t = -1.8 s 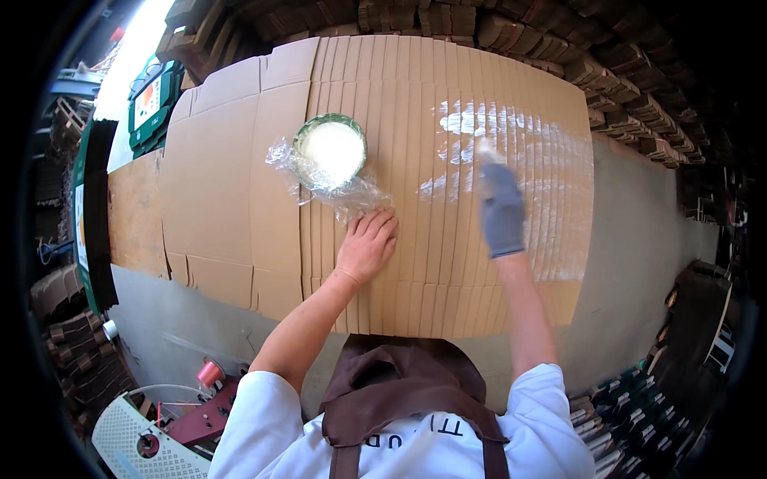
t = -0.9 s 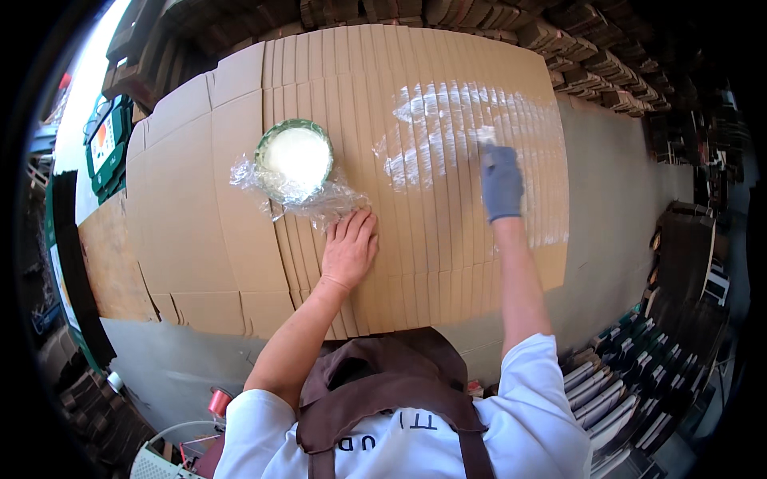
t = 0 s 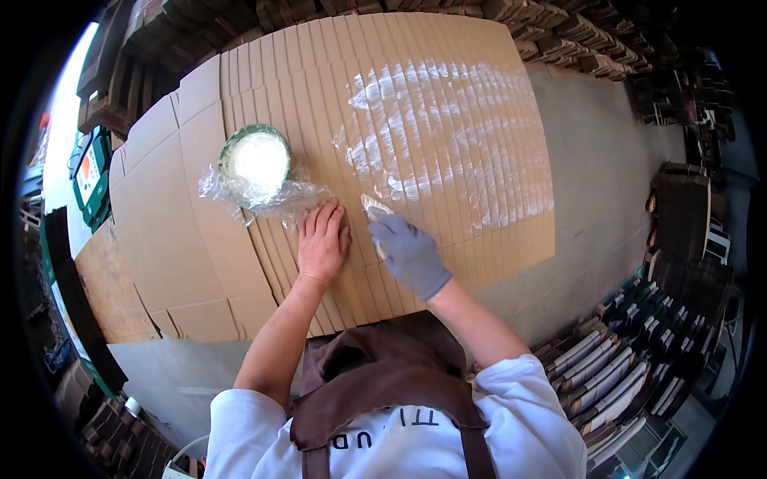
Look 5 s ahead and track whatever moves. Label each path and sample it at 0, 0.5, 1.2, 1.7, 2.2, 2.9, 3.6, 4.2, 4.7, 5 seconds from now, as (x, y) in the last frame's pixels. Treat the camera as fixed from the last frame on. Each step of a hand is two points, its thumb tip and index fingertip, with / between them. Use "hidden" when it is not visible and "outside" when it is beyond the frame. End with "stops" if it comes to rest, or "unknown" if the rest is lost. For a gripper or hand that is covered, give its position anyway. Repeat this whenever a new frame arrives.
glue brush with wooden handle: (376, 218) (453, 98) (438, 71) (414, 79) (474, 78) (496, 76) (530, 75) (450, 79) (474, 73) (428, 117)
right hand: (412, 216)/(407, 203) (442, 124)/(432, 105) (430, 66)/(426, 68) (438, 68)/(433, 71) (489, 73)/(481, 73) (511, 75)/(503, 76) (533, 72)/(531, 71) (456, 100)/(452, 83) (484, 87)/(480, 77) (437, 152)/(427, 131)

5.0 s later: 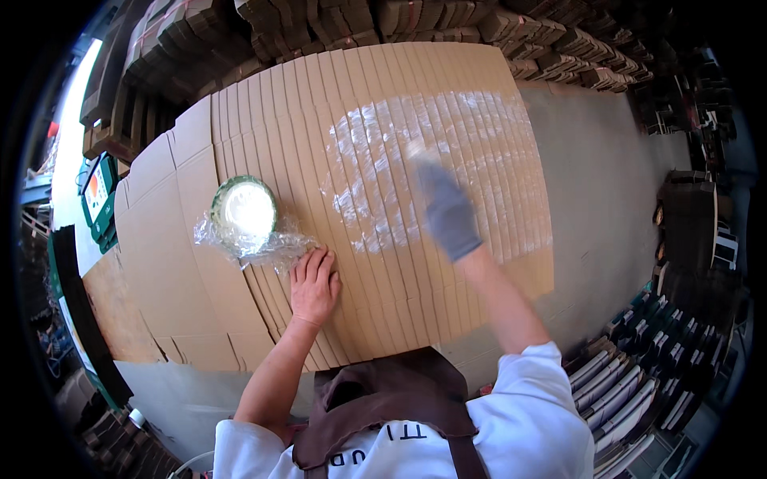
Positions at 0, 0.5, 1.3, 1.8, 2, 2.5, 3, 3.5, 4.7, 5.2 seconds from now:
glue brush with wooden handle: (421, 157) (384, 238) (489, 230) (446, 271) (477, 267) (463, 272) (524, 248) (407, 270) (471, 247) (387, 267)
right hand: (430, 194)/(419, 172) (423, 248)/(413, 235) (473, 251)/(469, 239) (449, 289)/(442, 279) (472, 282)/(466, 274) (475, 285)/(472, 278) (513, 264)/(510, 257) (423, 284)/(419, 275) (460, 267)/(454, 259) (406, 271)/(404, 265)

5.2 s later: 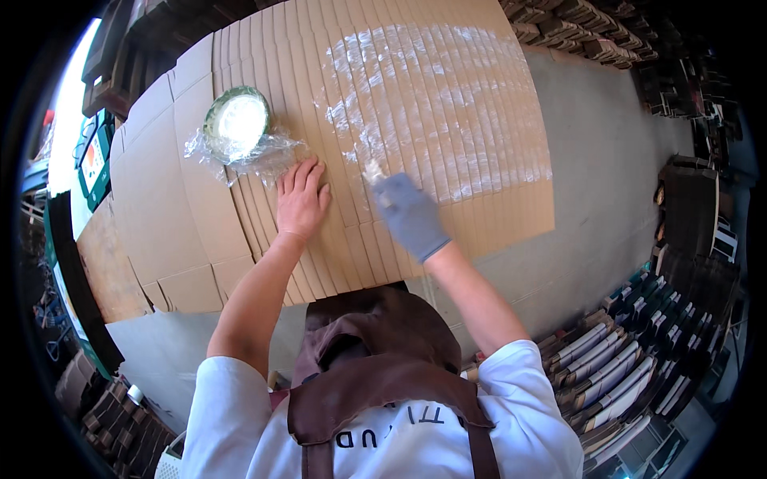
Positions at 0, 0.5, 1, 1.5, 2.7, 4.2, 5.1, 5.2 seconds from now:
glue brush with wooden handle: (376, 180) (456, 128) (488, 80) (444, 44) (449, 43) (399, 39) (439, 43) (464, 42)
left hand: (324, 188)/(319, 164) (327, 190)/(323, 165) (319, 197)/(316, 171) (316, 204)/(313, 178) (316, 208)/(313, 183) (327, 204)/(323, 179) (321, 206)/(317, 181) (320, 206)/(317, 181)
right hand: (396, 184)/(394, 179) (445, 142)/(446, 141) (476, 85)/(473, 87) (460, 47)/(458, 46) (469, 31)/(467, 39) (415, 30)/(413, 33) (462, 37)/(461, 39) (481, 39)/(479, 41)

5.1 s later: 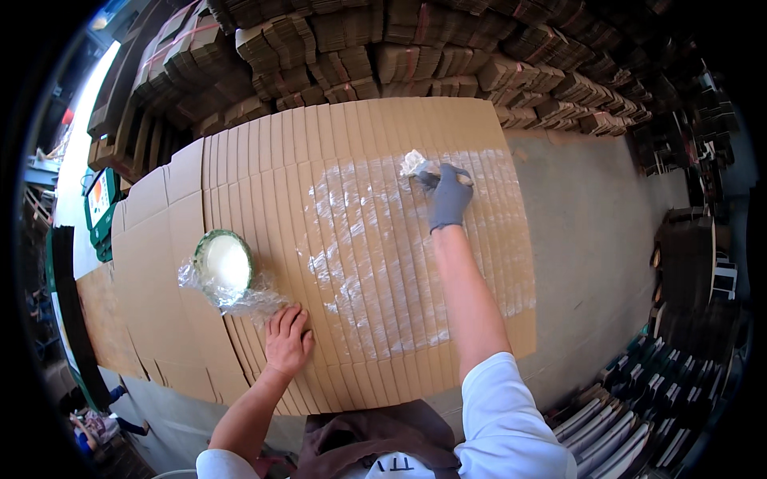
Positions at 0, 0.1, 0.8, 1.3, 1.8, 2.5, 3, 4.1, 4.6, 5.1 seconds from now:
glue brush with wooden handle: (427, 169) (453, 165) (365, 199) (336, 204) (307, 189) (335, 239) (324, 293) (342, 291) (349, 328) (387, 334)
right hand: (451, 162)/(450, 163) (472, 161)/(470, 163) (370, 212)/(371, 205) (360, 217)/(352, 205) (318, 206)/(317, 196) (345, 259)/(342, 250) (335, 296)/(337, 291) (352, 311)/(353, 306) (362, 337)/(360, 329) (382, 355)/(376, 345)

